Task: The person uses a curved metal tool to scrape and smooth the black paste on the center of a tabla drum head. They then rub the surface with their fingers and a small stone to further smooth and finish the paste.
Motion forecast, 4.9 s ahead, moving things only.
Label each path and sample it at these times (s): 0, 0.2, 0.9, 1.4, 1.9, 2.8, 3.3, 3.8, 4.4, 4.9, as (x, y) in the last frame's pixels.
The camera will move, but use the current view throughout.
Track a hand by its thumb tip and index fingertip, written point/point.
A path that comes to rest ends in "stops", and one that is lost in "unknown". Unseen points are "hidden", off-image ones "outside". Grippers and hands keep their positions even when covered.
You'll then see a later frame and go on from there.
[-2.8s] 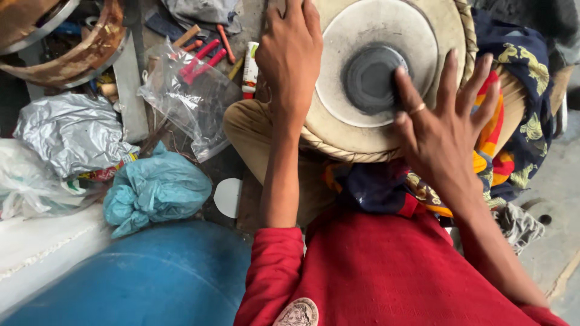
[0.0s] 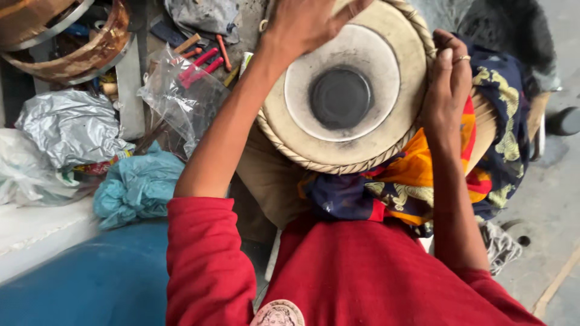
tabla drum with braided rim and black center: (344, 83) (344, 79) (334, 73) (324, 81) (328, 80) (336, 77) (339, 78) (341, 87) stops
smooth black polishing stone: hidden hidden hidden hidden hidden outside outside outside outside (429, 16)
right hand: (449, 51)/(439, 33) (453, 57)/(449, 49) (475, 62)/(474, 63) (479, 65)/(472, 69) (464, 68)/(469, 70) (454, 89)/(458, 78) (455, 84)/(454, 78) (462, 56)/(453, 73) outside (445, 3)/(419, 12)

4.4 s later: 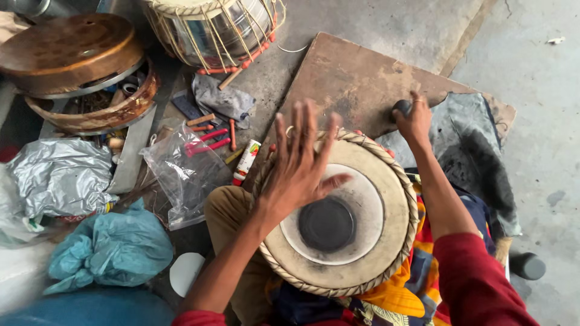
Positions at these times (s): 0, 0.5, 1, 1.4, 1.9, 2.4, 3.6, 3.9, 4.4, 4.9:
tabla drum with braided rim and black center: (335, 213) (335, 213) (335, 213) (341, 198) (342, 192) (341, 197) (336, 212) (334, 214) (336, 211) (339, 206)
smooth black polishing stone: (401, 110) (414, 154) (425, 201) (461, 231) (442, 263) (408, 264) (387, 277) (389, 270) (370, 274) (325, 256)
left hand: (357, 196)/(352, 156) (374, 211)/(378, 158) (382, 227)/(383, 177) (392, 272)/(402, 215) (384, 289)/(379, 222) (383, 271)/(367, 210) (373, 264)/(339, 197) (352, 263)/(314, 208) (306, 192)/(272, 163) (291, 192)/(264, 170)
right hand: (388, 103)/(411, 76) (427, 137)/(406, 138) (448, 164)/(434, 163) (496, 197)/(478, 198) (486, 212)/(473, 236) (468, 200)/(437, 221) (450, 219)/(420, 233) (455, 215)/(422, 233) (445, 209)/(405, 224) (356, 164)/(351, 157)

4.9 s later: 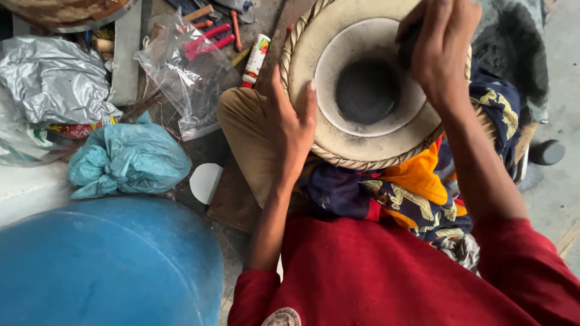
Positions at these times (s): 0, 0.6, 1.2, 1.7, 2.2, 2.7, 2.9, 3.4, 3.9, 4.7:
tabla drum with braided rim and black center: (374, 78) (395, 69) (389, 77) (389, 72) (386, 69) (386, 69) (387, 70) (390, 67) (390, 70) (390, 73)
smooth black polishing stone: (410, 47) (383, 110) (421, 50) (436, 18) (425, 30) (385, 83) (386, 80) (434, 21) (445, 18) (411, 61)
left hand: (310, 86)/(278, 66) (349, 100)/(313, 66) (345, 103)/(319, 68) (345, 101)/(325, 69) (339, 98)/(323, 69) (337, 99)/(324, 72) (341, 101)/(329, 75) (343, 101)/(332, 76) (342, 101)/(331, 76) (337, 104)/(322, 82)
right hand: (399, 20)/(389, 19) (424, 70)/(417, 51) (423, 30)/(415, 28) outside/(424, 2) outside (418, 43)/(400, 33) (397, 47)/(396, 27) outside outside (417, 32)/(408, 36)

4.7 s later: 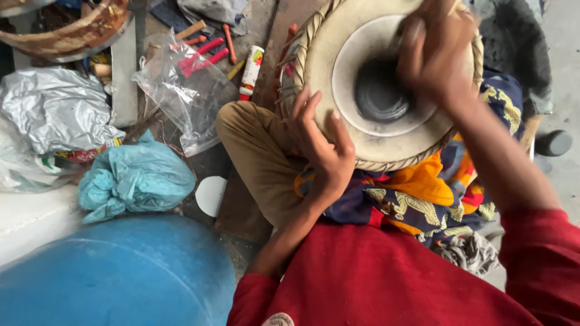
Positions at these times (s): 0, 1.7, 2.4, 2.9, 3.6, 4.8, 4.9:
tabla drum with braided rim and black center: (385, 78) (384, 79) (374, 81) (362, 87) (347, 88) (342, 81) (346, 83)
smooth black polishing stone: (406, 63) (447, 14) (377, 96) hidden hidden hidden hidden
left hand: (334, 113)/(317, 92) (337, 115)/(336, 97) (385, 131)/(360, 112) (338, 53)/(330, 37) (363, 84)/(361, 91) (350, 83)/(352, 69) (313, 54)/(304, 38)
right hand: (411, 35)/(402, 39) outside (404, 25)/(388, 31) (414, 104)/(442, 75) (406, 106)/(424, 84) (413, 97)/(425, 78) (415, 94)/(427, 76)

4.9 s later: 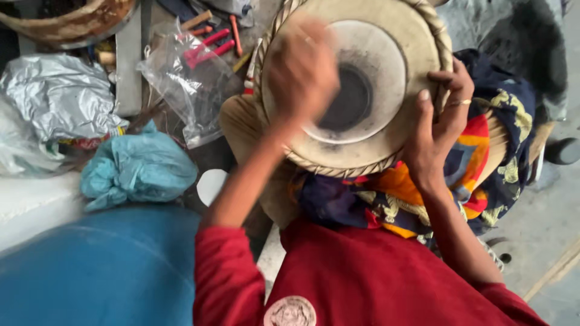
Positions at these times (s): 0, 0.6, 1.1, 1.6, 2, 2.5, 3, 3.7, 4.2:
left hand: (320, 50)/(312, 33) (306, 59)/(300, 50) (352, 101)/(347, 86) (333, 88)/(328, 78) (290, 33)/(274, 20) (306, 42)/(293, 32) (337, 92)/(332, 85) (312, 36)/(305, 25) (350, 78)/(342, 68)
right hand: (423, 96)/(437, 77) (418, 96)/(428, 79) (419, 104)/(431, 89) (433, 95)/(433, 79) (439, 94)/(431, 77) (446, 100)/(440, 84) (438, 99)/(427, 85) (431, 97)/(425, 82) (429, 103)/(426, 89)

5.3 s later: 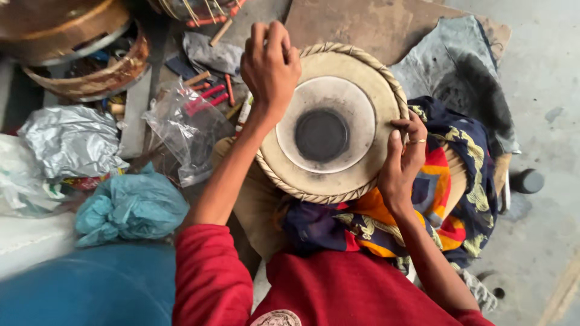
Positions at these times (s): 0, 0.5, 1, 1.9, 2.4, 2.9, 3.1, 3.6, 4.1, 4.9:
left hand: (306, 66)/(299, 48) (319, 85)/(316, 79) (338, 120)/(334, 110) (332, 116)/(331, 99) (351, 137)/(346, 133) (329, 110)/(324, 90) (325, 103)/(316, 84) (337, 114)/(337, 95) (337, 112)/(336, 93) (348, 120)/(348, 108)
right hand: (394, 133)/(395, 124) (386, 131)/(387, 122) (384, 138)/(390, 129) (385, 140)/(394, 131) (382, 141)/(390, 131) (384, 140)/(390, 130) (388, 139)/(394, 129) (384, 134)/(389, 126) (394, 133)/(392, 122) (390, 136)/(390, 125)

